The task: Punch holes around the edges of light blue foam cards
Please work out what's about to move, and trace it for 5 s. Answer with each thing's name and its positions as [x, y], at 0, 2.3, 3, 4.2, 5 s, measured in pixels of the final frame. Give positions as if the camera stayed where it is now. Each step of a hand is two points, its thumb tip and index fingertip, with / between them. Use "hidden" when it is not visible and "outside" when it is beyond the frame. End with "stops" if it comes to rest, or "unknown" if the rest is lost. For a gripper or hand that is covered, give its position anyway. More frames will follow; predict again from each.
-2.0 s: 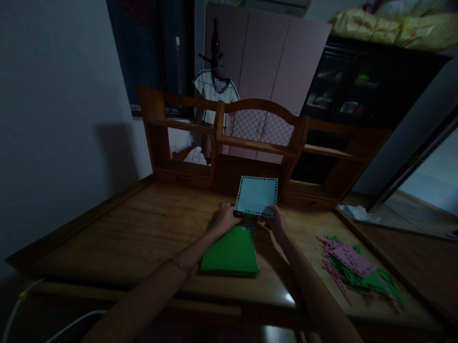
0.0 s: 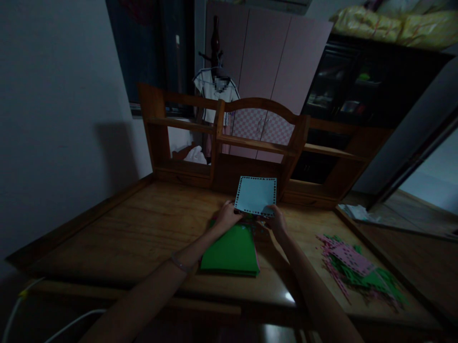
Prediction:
light blue foam card: [256, 196] [273, 190] [275, 189] stops
left hand: [243, 214]/[245, 209] [244, 215]/[238, 199] [241, 216]/[239, 202] stops
right hand: [268, 208]/[265, 208] [280, 207]/[276, 207] [280, 207]/[276, 207] [282, 203]/[280, 206] [283, 204]/[282, 206]

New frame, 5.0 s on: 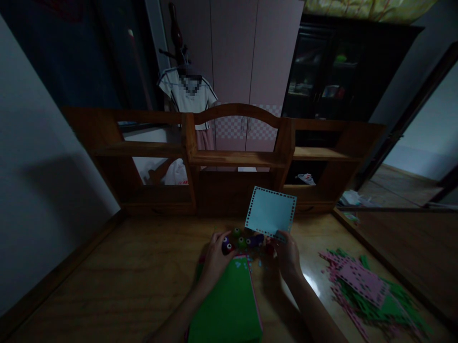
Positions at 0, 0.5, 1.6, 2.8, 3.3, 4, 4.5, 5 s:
light blue foam card: [270, 212] [272, 213] [270, 214] [257, 213] [248, 219] [255, 214] [253, 216] [252, 216]
small lime green craft punch: [238, 234] [238, 234] [224, 218] [226, 236] [229, 241] stops
left hand: [234, 251]/[233, 233] [232, 235]/[235, 225] [230, 220]/[227, 214] [225, 239]/[226, 231] [231, 245]/[231, 233] stops
right hand: [279, 232]/[278, 234] [278, 233]/[277, 235] [274, 235]/[277, 234] [262, 235]/[261, 233] stops

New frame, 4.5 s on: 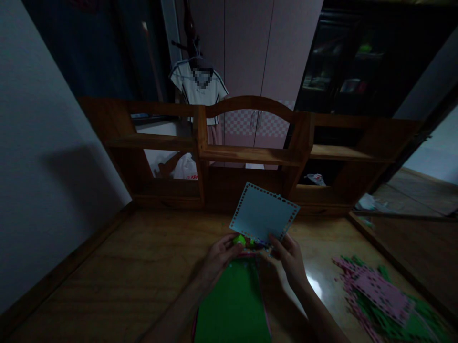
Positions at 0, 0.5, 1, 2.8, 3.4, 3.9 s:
light blue foam card: [264, 215] [264, 216] [260, 220] [257, 236] stops
small lime green craft punch: [239, 240] [238, 239] [234, 236] [228, 234] stops
left hand: [241, 246]/[243, 235] [240, 244]/[242, 235] [235, 239]/[236, 233] [230, 236]/[234, 233] stops
right hand: [272, 237]/[270, 235] [272, 237]/[269, 235] [268, 240]/[264, 238] [259, 255]/[257, 241] [258, 256]/[255, 245] [260, 248]/[257, 242]

